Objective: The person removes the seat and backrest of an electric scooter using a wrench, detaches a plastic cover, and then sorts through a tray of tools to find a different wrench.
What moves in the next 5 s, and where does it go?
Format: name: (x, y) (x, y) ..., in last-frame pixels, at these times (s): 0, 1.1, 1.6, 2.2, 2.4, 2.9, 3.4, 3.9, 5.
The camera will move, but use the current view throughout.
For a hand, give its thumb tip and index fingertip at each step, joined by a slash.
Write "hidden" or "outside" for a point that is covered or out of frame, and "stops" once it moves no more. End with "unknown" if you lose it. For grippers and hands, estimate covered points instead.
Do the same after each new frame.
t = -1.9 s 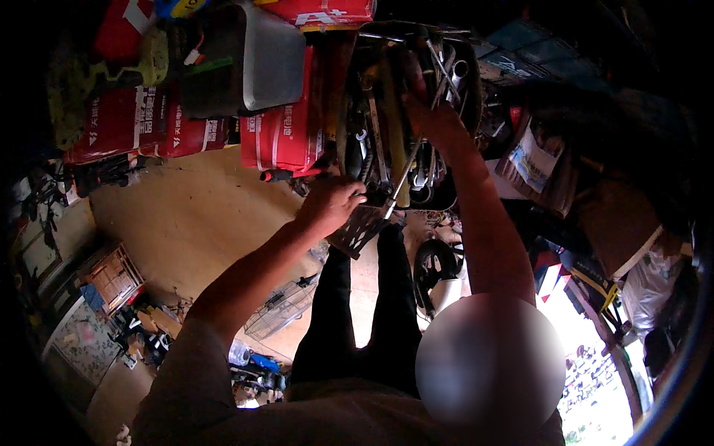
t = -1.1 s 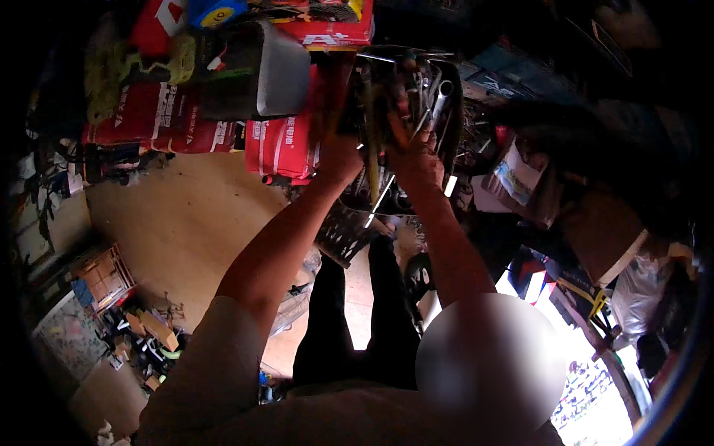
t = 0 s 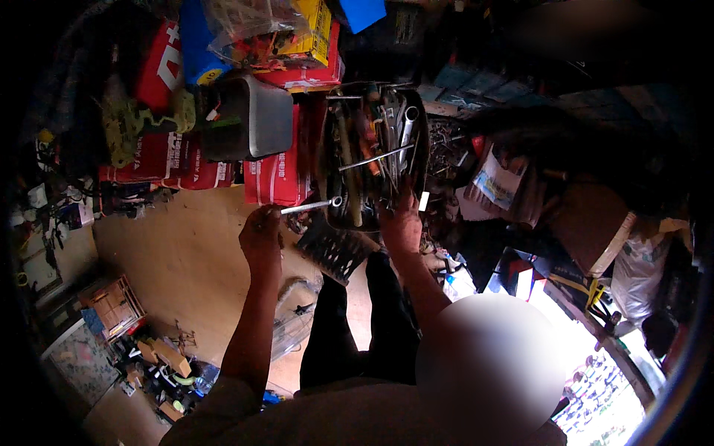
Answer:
silver combination wrench: (303, 207) (283, 319) (289, 394) (350, 436) outside outside (432, 439) (461, 429) hidden
L-shaped socket wrench: hidden hidden (267, 397) (335, 436) outside outside (439, 437) (445, 428) (441, 424)
left hand: (275, 213)/(274, 210) (260, 319)/(259, 316) (272, 390)/(275, 384) (343, 433)/(349, 431) outside/(392, 443) (417, 445)/(424, 442) (443, 432)/(445, 431) (459, 428)/(460, 424) outside
right hand: (388, 203)/(411, 181) (359, 272)/(362, 258) (303, 407)/(304, 401) (353, 440)/(347, 434) outside outside (432, 445)/(428, 441) (444, 434)/(442, 431) (441, 426)/(439, 424)

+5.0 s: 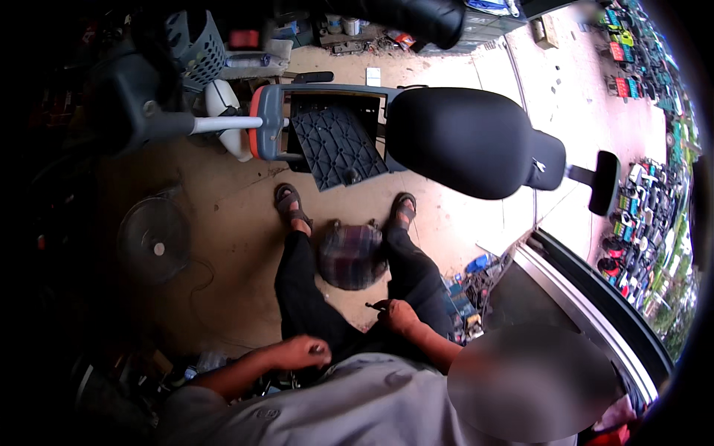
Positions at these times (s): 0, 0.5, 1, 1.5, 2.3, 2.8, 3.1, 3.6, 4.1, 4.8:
silver combination wrench: hidden (335, 217) (350, 202) (375, 179) hidden hidden hidden (375, 119) (389, 125) hidden
L-shaped socket wrench: (379, 308) (378, 221) (385, 220) (397, 219) (395, 150) (384, 128) (384, 119) hidden hidden hidden
plaid cushioned stool: (353, 255) (353, 254) (354, 237) (354, 237) (354, 237) hidden hidden hidden hidden hidden
left hand: (327, 360)/(329, 361) (355, 233)/(354, 232) (347, 206)/(345, 201) (368, 192)/(364, 190) (363, 190)/(363, 188) (369, 216)/(371, 206) (376, 174)/(376, 158) (385, 134)/(386, 126) (399, 137)/(397, 136) (383, 122)/(385, 118)
right hand: (381, 312)/(377, 310) (384, 230)/(385, 230) (370, 215)/(373, 215) (395, 226)/(399, 219) (423, 135)/(416, 128) (421, 114)/(412, 104) (424, 106)/(409, 86) (422, 112)/(405, 88) (433, 104)/(418, 88) (395, 111)/(406, 92)

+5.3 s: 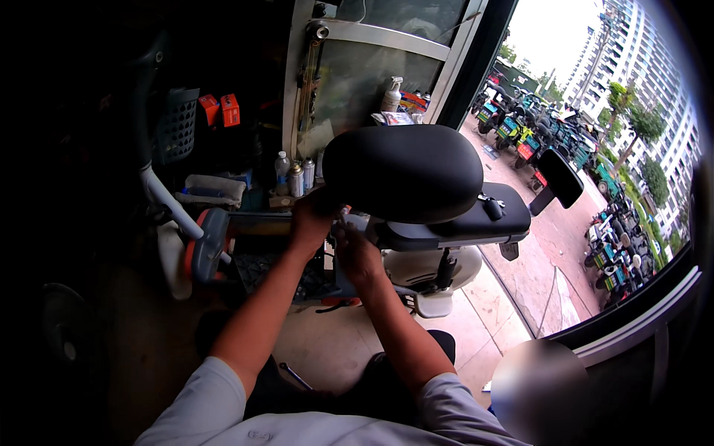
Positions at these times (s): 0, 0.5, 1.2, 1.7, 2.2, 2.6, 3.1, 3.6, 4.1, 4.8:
left hand: (340, 203)/(340, 196) (354, 197)/(353, 193) (345, 206)/(344, 187) (338, 191)/(345, 192) (338, 192)/(344, 194) (339, 192)/(344, 195) (340, 193)/(343, 193) (339, 205)/(339, 200) (339, 209)/(336, 196) (346, 201)/(351, 193)
right hand: (345, 232)/(343, 227) (363, 215)/(357, 206) (353, 214)/(346, 207) (351, 215)/(344, 210) (351, 215)/(343, 210) (350, 215)/(342, 210) (349, 207)/(343, 201) (350, 212)/(339, 204) (343, 213)/(334, 219) (355, 222)/(348, 205)

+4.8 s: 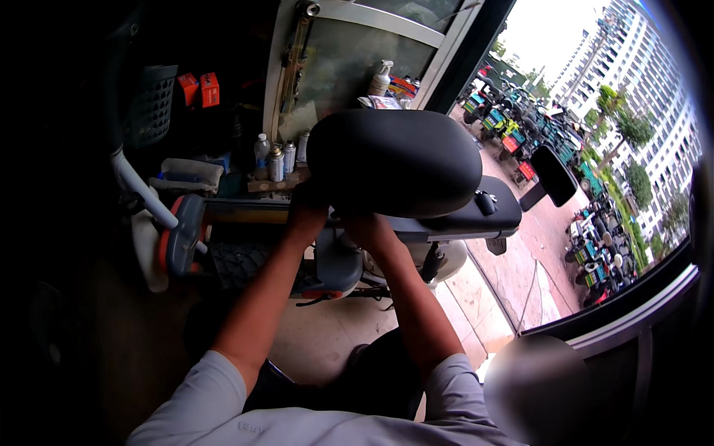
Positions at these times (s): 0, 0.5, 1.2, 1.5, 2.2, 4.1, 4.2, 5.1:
left hand: (333, 189)/(338, 180) (333, 187)/(336, 180) (332, 185)/(336, 184) (333, 187)/(335, 183) (343, 191)/(341, 185) (318, 185)/(320, 182) (319, 186)/(318, 182) (327, 185)/(327, 182)
right hand: (341, 212)/(335, 193) (337, 205)/(329, 187) (344, 205)/(332, 197) (328, 212)/(322, 207) (335, 206)/(337, 201) (332, 201)/(329, 185) (334, 202)/(331, 185) (326, 209)/(326, 201)

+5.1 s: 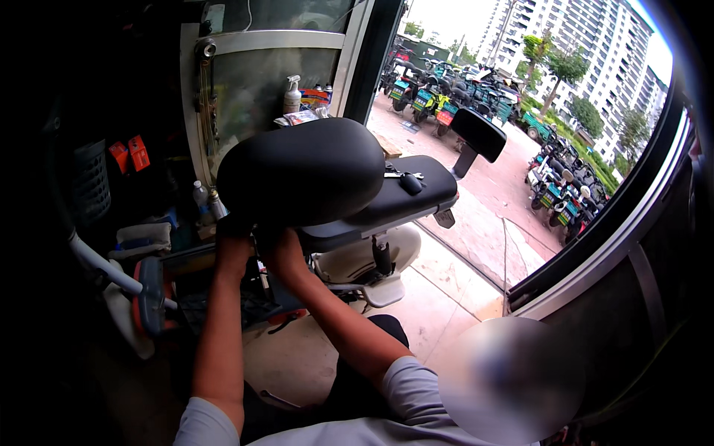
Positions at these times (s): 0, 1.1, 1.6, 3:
left hand: (251, 214)/(251, 211) (255, 214)/(256, 207) (257, 214)/(257, 205) (252, 204)/(268, 180)
right hand: (259, 236)/(257, 229) (261, 235)/(258, 226) (267, 236)/(265, 228) (215, 123)/(216, 133)

